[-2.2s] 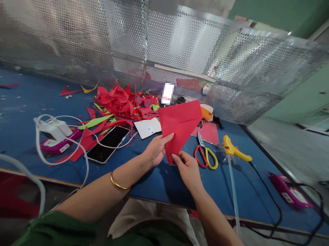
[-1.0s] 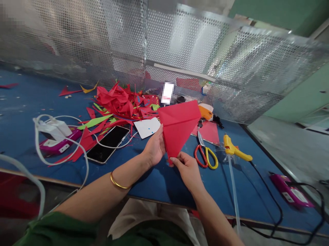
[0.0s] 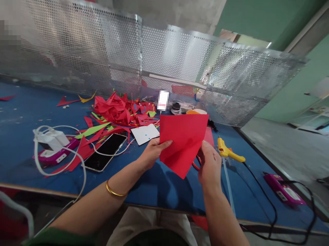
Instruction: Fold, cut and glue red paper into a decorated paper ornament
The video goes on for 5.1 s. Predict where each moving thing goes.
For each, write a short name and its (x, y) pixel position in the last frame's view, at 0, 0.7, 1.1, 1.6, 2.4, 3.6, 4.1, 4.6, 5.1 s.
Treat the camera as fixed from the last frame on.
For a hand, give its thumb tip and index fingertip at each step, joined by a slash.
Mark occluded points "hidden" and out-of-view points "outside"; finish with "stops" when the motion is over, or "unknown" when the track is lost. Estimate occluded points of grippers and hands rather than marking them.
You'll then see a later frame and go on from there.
folded red paper sheet: (182, 140) (167, 165) (166, 177) (166, 169) stops
left hand: (175, 140)/(176, 140) (151, 151)/(152, 142) (139, 180)/(147, 179) (139, 175)/(138, 178) (136, 175)/(133, 180) stops
right hand: (201, 142)/(192, 139) (193, 170)/(182, 160) (180, 190)/(166, 187) (175, 179)/(178, 174) (178, 181)/(182, 174) (177, 177)/(180, 170) stops

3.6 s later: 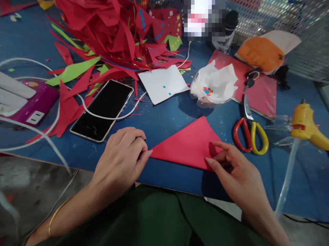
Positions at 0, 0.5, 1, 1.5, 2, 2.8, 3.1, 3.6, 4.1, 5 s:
folded red paper sheet: (191, 146) (191, 146) (192, 146) (192, 146) (192, 145) (192, 145) (192, 147) (197, 147) (198, 148) (198, 151)
left hand: (147, 148)/(143, 154) (148, 149)/(144, 155) (148, 150)/(145, 154) (149, 149)/(144, 154) (148, 150)/(144, 154) (147, 151)/(146, 158) (188, 200)/(190, 165) (184, 198)/(185, 162) (176, 193)/(176, 161) (161, 184)/(165, 159)
right hand: (208, 156)/(210, 145) (206, 156)/(212, 144) (207, 157)/(212, 144) (207, 157)/(211, 144) (207, 157)/(212, 144) (205, 158)/(212, 146) (207, 158)/(212, 147) (195, 178)/(198, 163) (187, 187)/(184, 169) (207, 186)/(217, 172)

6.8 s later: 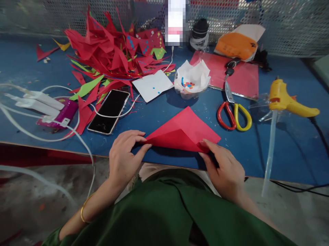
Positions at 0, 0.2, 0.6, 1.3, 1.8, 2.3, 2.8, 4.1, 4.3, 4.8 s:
left hand: (148, 142)/(147, 142) (146, 142)/(145, 144) (143, 143)/(143, 146) (143, 143)/(142, 146) (140, 143)/(141, 147) (142, 143)/(141, 147) (141, 144)/(141, 147) (146, 145)/(142, 145) (146, 142)/(142, 147) (144, 149)/(153, 149)
right hand: (202, 153)/(202, 141) (203, 152)/(202, 143) (204, 152)/(203, 145) (204, 150)/(203, 145) (202, 148)/(205, 141) (211, 144)/(211, 139) (198, 147)/(202, 141) (197, 146)/(200, 138) (197, 145)/(201, 137) (195, 152)/(193, 147)

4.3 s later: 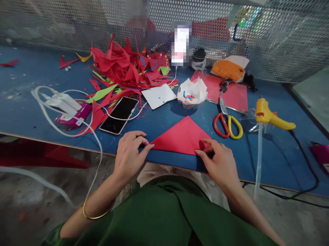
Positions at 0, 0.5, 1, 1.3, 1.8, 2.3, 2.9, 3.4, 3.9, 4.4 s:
folded red paper sheet: (182, 138) (182, 140) (184, 138) (178, 142) (182, 143) (183, 144) (177, 147) (187, 147) (190, 152) (177, 141)
left hand: (151, 142)/(148, 147) (149, 149)/(157, 149) (154, 144)/(162, 142) (157, 139)/(163, 143) (145, 126)/(145, 117) (158, 129)/(158, 122) (157, 123)/(159, 115) (158, 138)/(159, 117) (163, 128)/(165, 128) (160, 102)/(154, 107)
right hand: (196, 149)/(199, 142) (195, 154)/(193, 150) (198, 153)/(190, 151) (199, 153)/(189, 144) (201, 158)/(188, 147) (199, 159)/(189, 146) (209, 142)/(217, 127) (214, 134)/(215, 134) (229, 134)/(210, 138) (202, 150)/(199, 139)

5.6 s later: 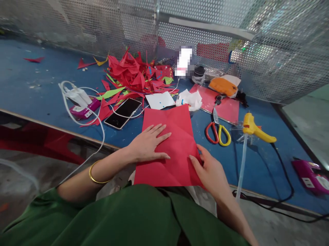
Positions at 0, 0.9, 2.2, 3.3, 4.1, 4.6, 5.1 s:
folded red paper sheet: (168, 146) (168, 146) (175, 142) (177, 130) stops
left hand: (171, 160)/(170, 134) (148, 138)/(160, 133) (146, 132)/(153, 134) (153, 125)/(150, 123) (172, 162)/(175, 138) unknown
right hand: (192, 155)/(195, 146) (186, 149)/(186, 136) (190, 167)/(185, 148) (194, 146)/(197, 142) (193, 145)/(200, 137) (194, 145)/(202, 136) (185, 153)/(183, 142)

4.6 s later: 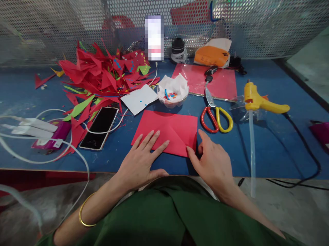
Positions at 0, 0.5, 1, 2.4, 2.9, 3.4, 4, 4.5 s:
folded red paper sheet: (167, 133) (166, 133) (162, 137) (155, 135) (158, 133) (157, 132) (156, 132) (154, 133)
right hand: (191, 145)/(197, 130) (182, 157)/(177, 143) (183, 163)/(177, 157) (187, 138)/(188, 140) (189, 138)/(190, 138) stops

